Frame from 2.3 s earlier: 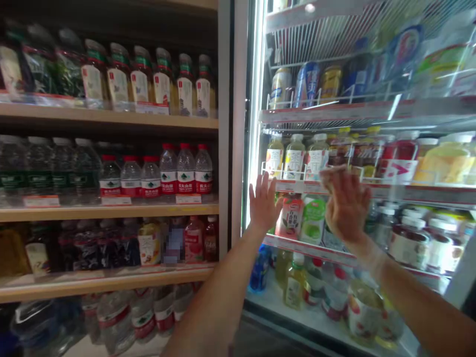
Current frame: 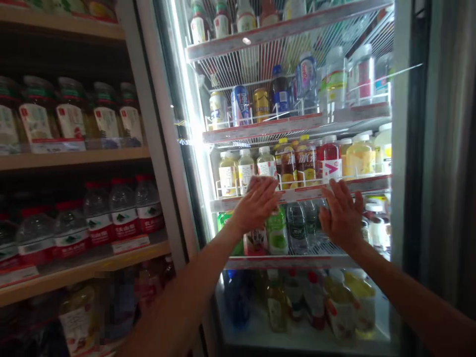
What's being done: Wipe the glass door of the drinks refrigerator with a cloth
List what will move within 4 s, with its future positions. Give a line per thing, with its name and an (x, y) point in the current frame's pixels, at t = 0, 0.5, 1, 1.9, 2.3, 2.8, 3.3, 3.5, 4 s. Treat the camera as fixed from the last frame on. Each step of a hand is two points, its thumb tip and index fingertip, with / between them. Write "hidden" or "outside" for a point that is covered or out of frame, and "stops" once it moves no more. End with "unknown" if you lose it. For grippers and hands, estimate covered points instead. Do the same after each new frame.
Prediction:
small beige cloth: (262, 186) (283, 180) (299, 131) (259, 94) (197, 117) (206, 124) (253, 154) (188, 147) (215, 168)
left hand: (266, 204)/(275, 193) (289, 197)/(300, 182) (312, 150)/(319, 127) (280, 115)/(275, 90) (218, 120)/(206, 97) (218, 131)/(206, 111) (249, 166)/(251, 144) (207, 152)/(197, 131) (228, 182)/(221, 159)
right hand: (320, 208)/(323, 186) (334, 203)/(341, 181) (372, 189)/(386, 162) (375, 146)/(392, 113) (313, 131)/(315, 105) (281, 137)/(278, 111) (283, 140)/(279, 113) (284, 140)/(279, 112) (285, 145)/(281, 121)

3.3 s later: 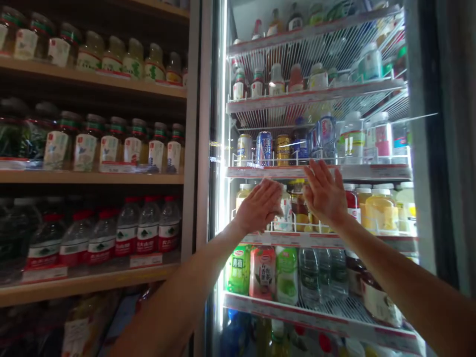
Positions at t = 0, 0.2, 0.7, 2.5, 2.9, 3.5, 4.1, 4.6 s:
small beige cloth: (274, 194) (218, 181) (239, 204) hidden (287, 232) (249, 205) (258, 251) hidden
left hand: (269, 205)/(273, 185) (233, 187)/(228, 169) (247, 218)/(245, 197) unknown
right hand: (304, 187)/(302, 164) (304, 187)/(302, 163) (304, 191)/(303, 170) (315, 201)/(312, 182) (314, 206)/(311, 186) (317, 211)/(314, 190) (319, 213)/(316, 194) (319, 215)/(318, 192)

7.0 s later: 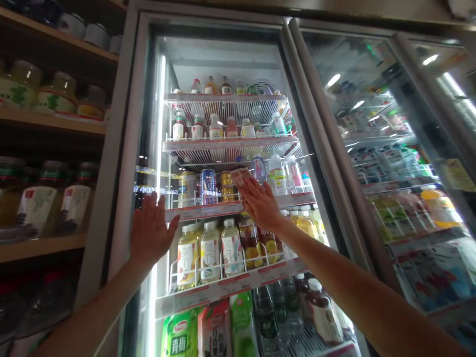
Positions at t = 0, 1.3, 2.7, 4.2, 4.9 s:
small beige cloth: (241, 178) (247, 317) (281, 323) (334, 298) (285, 309)
left hand: (178, 216)/(162, 196) (214, 354)/(207, 317) outside outside outside
right hand: (252, 197)/(242, 185) (267, 338)/(250, 318) outside/(271, 349) (318, 340)/(318, 310) (284, 348)/(278, 317)

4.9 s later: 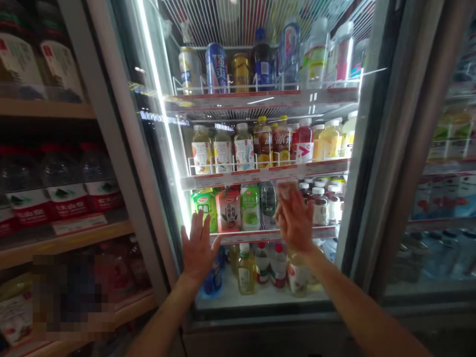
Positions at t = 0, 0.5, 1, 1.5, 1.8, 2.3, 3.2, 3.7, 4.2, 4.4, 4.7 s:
small beige cloth: (286, 192) (298, 174) (225, 190) (166, 205) (149, 203) (246, 141) (311, 149) (337, 137) (344, 132) (314, 134) (271, 144)
left hand: (220, 234)/(209, 216) (217, 236)/(209, 218) (197, 234)/(181, 215) (174, 235)/(155, 216) (173, 234)/(153, 213) (203, 202)/(187, 183) (217, 183)/(196, 158) stops
right hand: (279, 214)/(279, 196) (271, 206)/(276, 186) (229, 213)/(222, 193) (188, 217)/(170, 204) (175, 204)/(156, 193) (242, 182)/(233, 164) (312, 171)/(313, 151) (324, 163)/(338, 138) (312, 163)/(321, 138) (303, 161)/(304, 137) (283, 163)/(280, 142)

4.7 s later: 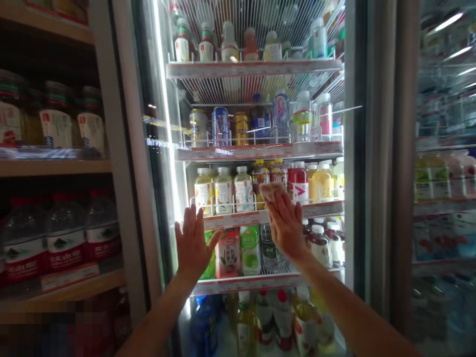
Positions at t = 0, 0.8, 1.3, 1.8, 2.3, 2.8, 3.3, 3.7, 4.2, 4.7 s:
small beige cloth: (271, 192) (208, 197) (171, 158) (190, 154) (245, 138) (279, 137) (291, 136) (257, 129) (272, 102) (192, 104)
left hand: (219, 231)/(202, 208) (189, 225)/(168, 203) (156, 224)/(126, 201) (172, 195)/(145, 168) (208, 185)/(190, 160) (239, 172)/(224, 147) (241, 165)/(226, 142) (224, 159)/(212, 137) (194, 156)/(181, 136) (151, 160)/(138, 142)
right hand: (284, 210)/(279, 192) (223, 213)/(210, 196) (182, 195)/(161, 177) (206, 174)/(188, 158) (251, 168)/(239, 150) (285, 159)/(277, 145) (305, 153)/(298, 139) (274, 147)/(264, 130) (253, 138)/(251, 120) (197, 139)/(188, 118)

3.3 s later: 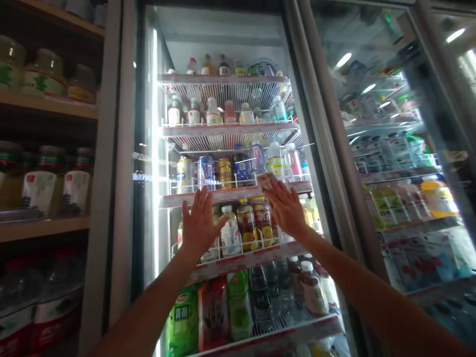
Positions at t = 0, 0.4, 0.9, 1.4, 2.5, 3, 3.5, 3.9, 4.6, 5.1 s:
small beige cloth: (266, 181) (237, 178) (246, 158) (179, 163) (250, 194) (252, 212) (275, 223) (270, 242) (302, 272) (266, 316)
left hand: (224, 211)/(209, 190) (208, 207)/(197, 186) (178, 207)/(168, 188) (135, 215)/(124, 197) (227, 226)/(217, 203) (233, 250)/(221, 225) (219, 277)/(205, 249) (225, 288)/(206, 262) (249, 322)/(244, 291) outside/(221, 325)
right hand: (279, 196)/(272, 184) (252, 192)/(243, 179) (233, 186)/(230, 171) (182, 191)/(174, 173) (264, 210)/(256, 195) (264, 234)/(256, 219) (276, 248)/(270, 231) (278, 267)/(270, 250) (302, 302)/(297, 279) (284, 344)/(272, 317)

